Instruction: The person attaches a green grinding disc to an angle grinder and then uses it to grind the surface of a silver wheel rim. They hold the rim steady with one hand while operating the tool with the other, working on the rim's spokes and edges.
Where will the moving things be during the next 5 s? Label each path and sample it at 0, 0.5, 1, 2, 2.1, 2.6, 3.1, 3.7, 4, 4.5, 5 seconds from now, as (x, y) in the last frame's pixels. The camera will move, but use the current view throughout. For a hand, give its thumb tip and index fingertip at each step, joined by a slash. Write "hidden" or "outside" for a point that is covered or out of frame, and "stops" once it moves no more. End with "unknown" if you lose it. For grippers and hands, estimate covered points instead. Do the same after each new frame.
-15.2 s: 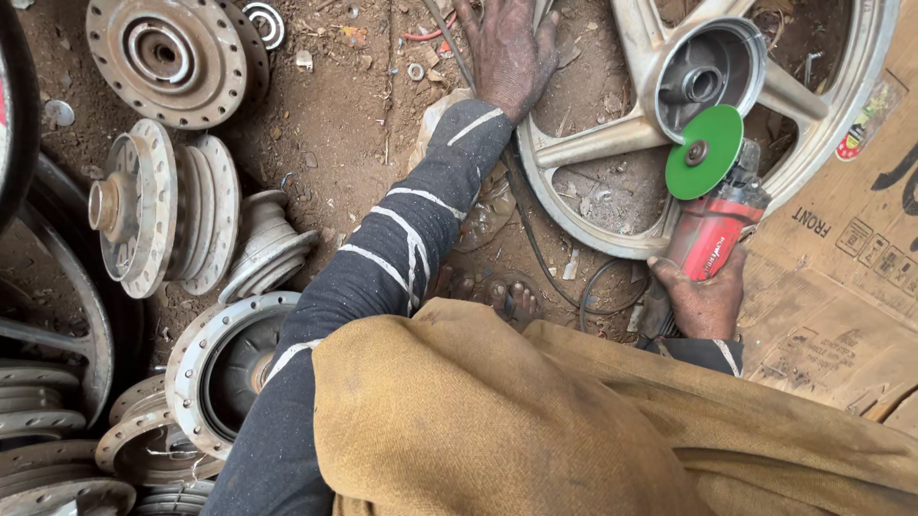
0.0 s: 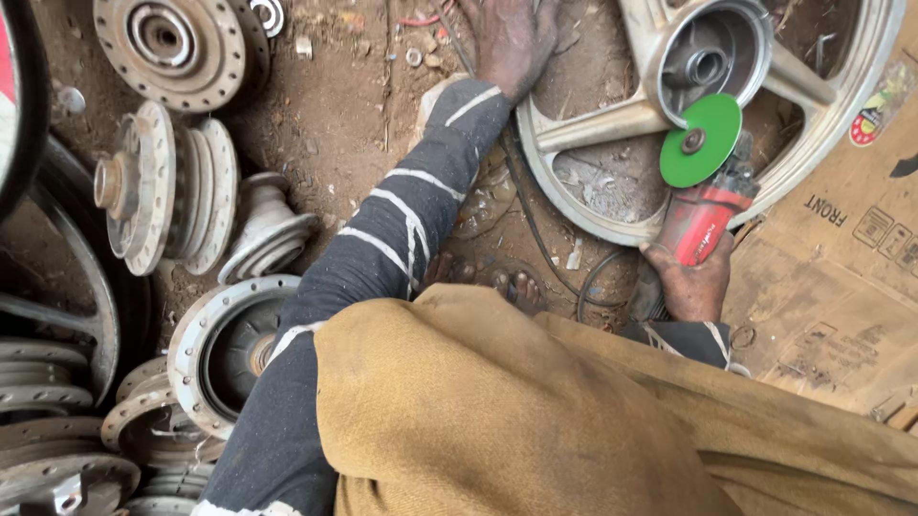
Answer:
red angle grinder with green disc: (704, 205) (703, 206) (701, 207) (803, 282) (805, 284) (831, 304) (803, 262) (762, 281) (754, 279) (716, 275) (716, 262)
right hand: (649, 248)/(696, 225) (650, 249)/(697, 226) (650, 254)/(698, 226) (732, 303)/(798, 285) (741, 304)/(799, 286) (759, 320)/(775, 317) (737, 285)/(774, 269) (694, 300)/(735, 282) (687, 300)/(735, 281) (656, 295)/(703, 275) (661, 294)/(706, 270)

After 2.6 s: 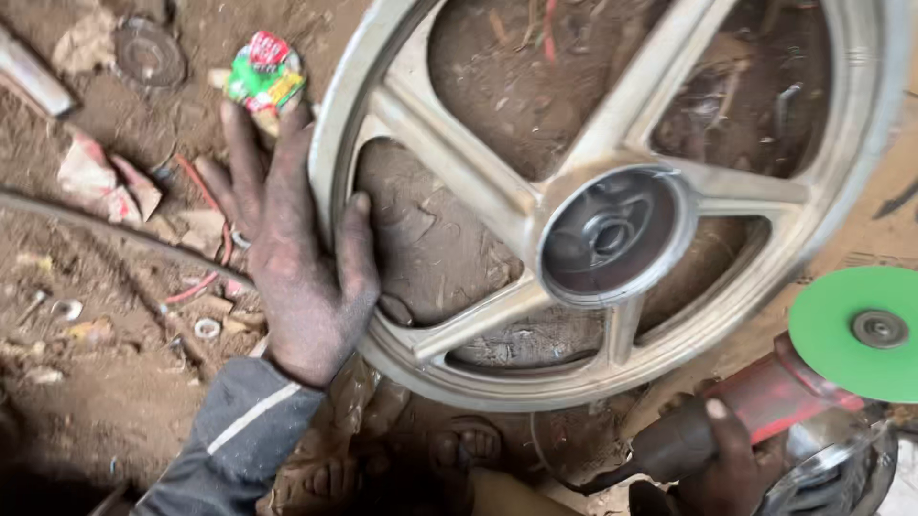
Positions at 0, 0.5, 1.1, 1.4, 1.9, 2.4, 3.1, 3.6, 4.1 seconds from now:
red angle grinder with green disc: (796, 387) (762, 369) (716, 396) (706, 395) (665, 385) (664, 375) (667, 379) (663, 359) (661, 353)
left hand: (357, 197)/(306, 116) (355, 183)/(310, 98) (369, 135)/(288, 46) (439, 281)/(418, 222) (388, 201)/(308, 127) (372, 158)/(308, 75) (375, 149)/(325, 82) (374, 142)/(327, 70) (382, 136)/(327, 64)
right hand: (717, 411)/(737, 390) (688, 400)/(732, 365) (642, 420)/(688, 384) (635, 422)/(687, 384) (602, 411)/(653, 377) (605, 416)/(654, 378) (608, 414)/(666, 368) (605, 396)/(659, 363) (605, 389)/(661, 357)

